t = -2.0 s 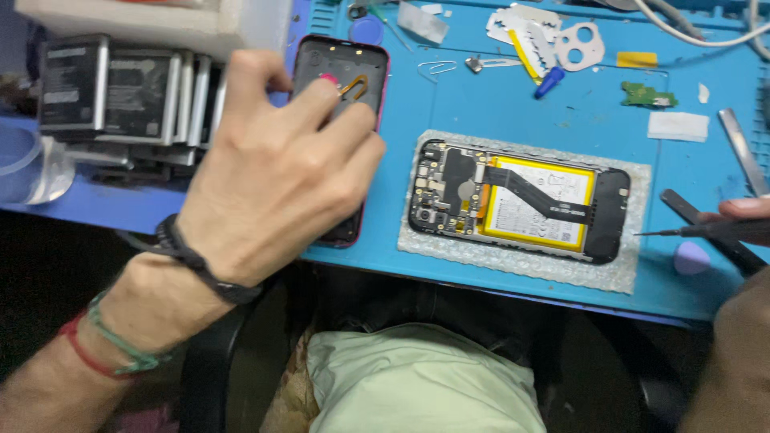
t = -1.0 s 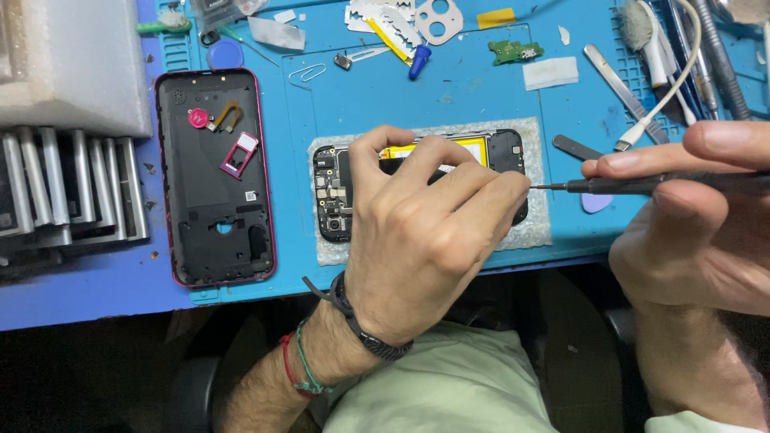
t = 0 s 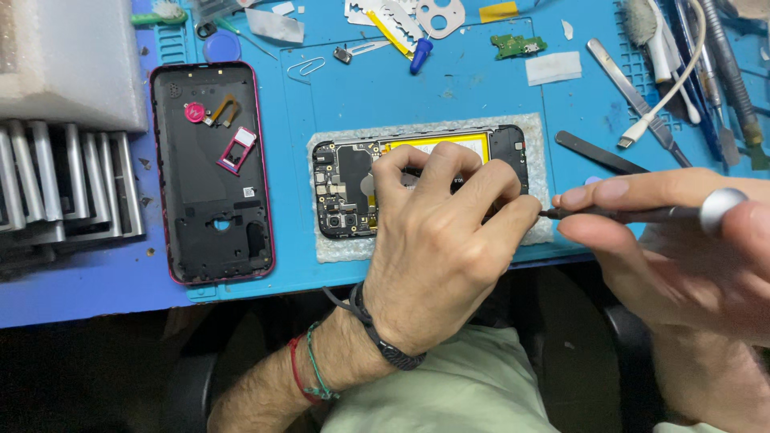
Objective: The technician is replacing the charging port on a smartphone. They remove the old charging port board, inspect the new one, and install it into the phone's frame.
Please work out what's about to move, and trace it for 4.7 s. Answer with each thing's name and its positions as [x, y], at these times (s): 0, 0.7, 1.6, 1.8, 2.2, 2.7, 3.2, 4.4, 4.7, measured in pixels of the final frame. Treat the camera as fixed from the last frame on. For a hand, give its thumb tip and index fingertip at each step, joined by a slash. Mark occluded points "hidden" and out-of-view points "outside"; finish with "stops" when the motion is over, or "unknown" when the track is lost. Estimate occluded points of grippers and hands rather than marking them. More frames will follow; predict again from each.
black precision screwdriver: [650, 214] [635, 206] [630, 209] [615, 194] [622, 220] [617, 205] [626, 202] [635, 174] [632, 195]
left hand: [509, 190]/[510, 221] [502, 193]/[507, 223] [494, 231]/[465, 132] [494, 232]/[465, 129] [494, 233]/[466, 131] [494, 233]/[463, 132] [493, 233]/[460, 136] [249, 147]/[237, 211] [483, 190]/[477, 204]
right hand: [572, 207]/[599, 192] [603, 196]/[598, 198] [619, 203]/[704, 187] [633, 221]/[698, 166] [577, 215]/[695, 199] [602, 203]/[680, 164] [573, 192]/[598, 187] [686, 160]/[668, 131] [696, 211]/[686, 133]

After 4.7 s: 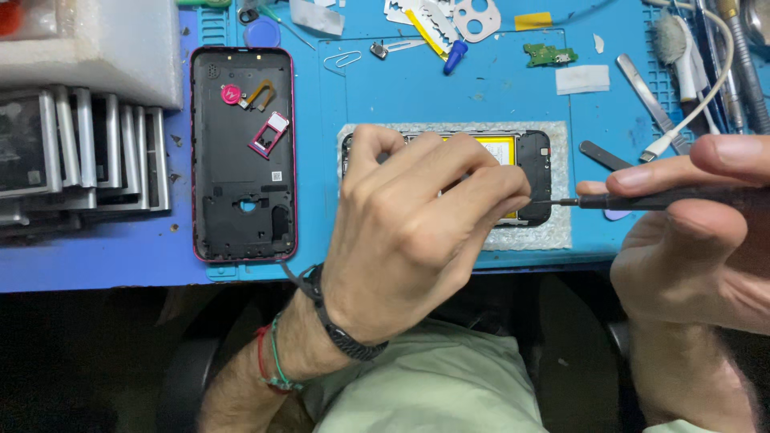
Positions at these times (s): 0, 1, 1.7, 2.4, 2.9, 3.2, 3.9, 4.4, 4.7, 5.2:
black precision screwdriver: [662, 200] [655, 200] [612, 190] [619, 200] [626, 222] [621, 219] [614, 206] [591, 219] [679, 166] [668, 184]
left hand: [520, 183]/[513, 196] [532, 178]/[523, 200] [498, 185]/[502, 219] [494, 223]/[493, 168] [498, 221]/[517, 170] [479, 215]/[515, 184] [496, 218]/[523, 173] [482, 223]/[496, 156] [499, 239]/[509, 141] [523, 229]/[549, 117]
right hand: [728, 215]/[718, 144] [656, 170]/[674, 175] [630, 207]/[672, 176] [634, 206]/[710, 174] [578, 237]/[649, 203] [560, 231]/[624, 197] [587, 202]/[674, 161] [546, 209]/[667, 194] [749, 148]/[721, 131] [747, 157]/[704, 147]

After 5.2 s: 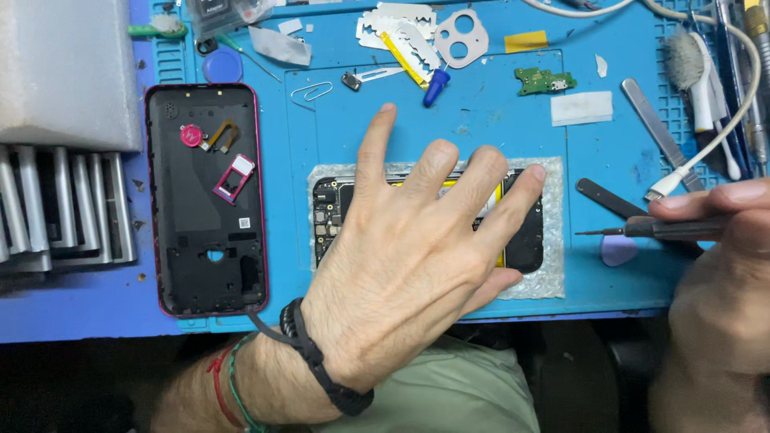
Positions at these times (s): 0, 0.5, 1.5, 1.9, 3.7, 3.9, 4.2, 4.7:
black precision screwdriver: [676, 229] [677, 234] [694, 236] [690, 235] hidden hidden [633, 124] [647, 134]
pink fingerprint sensor with flex cable: [207, 137] [207, 137] [207, 137] [207, 137] [207, 137] [207, 137] [207, 137] [181, 141]
left hand: [512, 279]/[538, 169] [502, 234]/[535, 203] [541, 254]/[540, 244] [539, 261]/[526, 254] [118, 254]/[84, 252] [126, 241]/[107, 243] [135, 149]/[141, 181] [92, 124]/[122, 166]
right hand: [767, 213]/[720, 185] [762, 217]/[720, 192] [767, 218]/[708, 197] [764, 222]/[711, 199] unknown

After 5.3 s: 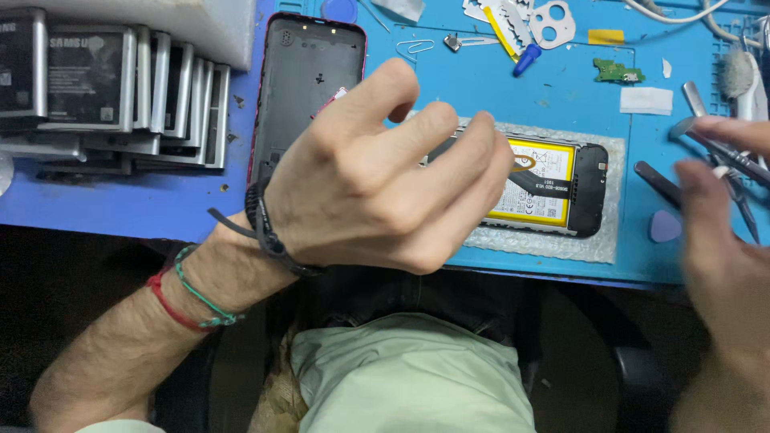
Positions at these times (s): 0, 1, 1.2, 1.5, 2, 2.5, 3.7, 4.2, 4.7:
black precision screwdriver: [731, 156] [709, 147] stops
pink fingerprint sensor with flex cable: [515, 161] [461, 176] [460, 178] [457, 178] [458, 178] [457, 180] hidden hidden hidden
left hand: [502, 151]/[475, 145] [364, 160]/[378, 153] [384, 197]/[394, 193] [443, 236]/[422, 202] [446, 212]/[437, 196] [428, 229]/[435, 205] [550, 259]/[597, 143] [563, 261]/[594, 114] [563, 256]/[590, 108]
right hand: [668, 169]/[692, 129] [497, 212]/[475, 189] [490, 219]/[470, 192] [490, 214]/[471, 191] [490, 213]/[473, 193] [527, 215]/[518, 190] outside outside outside

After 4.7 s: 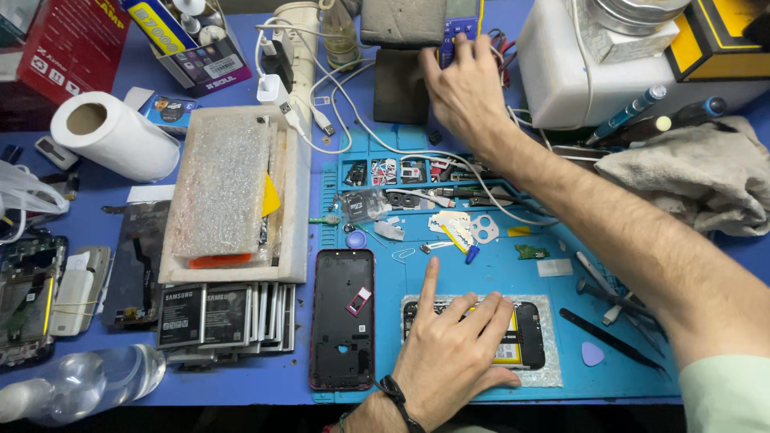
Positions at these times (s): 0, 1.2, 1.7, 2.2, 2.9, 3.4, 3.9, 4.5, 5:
black precision screwdriver: [616, 301] [616, 301] [616, 301] [616, 301] [616, 301] [616, 301] [634, 305] [669, 268] [669, 268]
opened smartphone with yellow-edged battery: [473, 334] [473, 334] [473, 334] [473, 334] [473, 334] [478, 327] [490, 317] stops
white USB charging cable: [616, 310] [616, 310] [616, 310] [616, 310] [616, 310] [616, 310] [616, 310] [616, 310] [638, 260]
left hand: [520, 390]/[508, 301] [519, 381]/[508, 301] [518, 380]/[504, 302] [513, 379]/[504, 303] [510, 370]/[511, 305] [523, 362]/[525, 326] [529, 332]/[526, 310] [531, 331]/[529, 307] [534, 327]/[527, 307]

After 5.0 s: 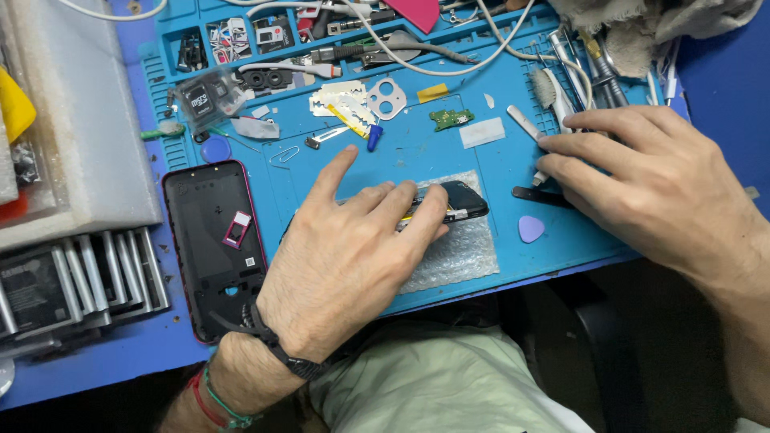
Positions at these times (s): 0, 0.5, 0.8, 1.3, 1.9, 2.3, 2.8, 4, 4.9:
opened smartphone with yellow-edged battery: [391, 218] [387, 214] [381, 210] [395, 209] [343, 243] [334, 252] [374, 231] [396, 210] [385, 214]
pink fingerprint sensor with flex cable: hidden hidden hidden [337, 215] [328, 219] [322, 221] [315, 224] hidden hidden
white USB charging cable: [582, 102] [576, 79] [571, 74] [553, 83] [517, 95] [511, 94] [513, 99] [539, 82] [529, 78]
left hand: [444, 219]/[432, 195] [430, 188]/[436, 182] [393, 219]/[421, 178] [429, 199]/[431, 180] [340, 269]/[352, 226] [325, 270]/[346, 229] [412, 215]/[422, 200] [445, 190]/[446, 177] [431, 182]/[432, 182]
right hand: [556, 170]/[546, 159] [546, 132]/[499, 127] [544, 141]/[502, 145] [518, 156]/[502, 154] [504, 148]/[519, 143] [508, 155]/[518, 143] [511, 142]/[510, 136] [500, 169]/[496, 163] [484, 221]/[464, 168]

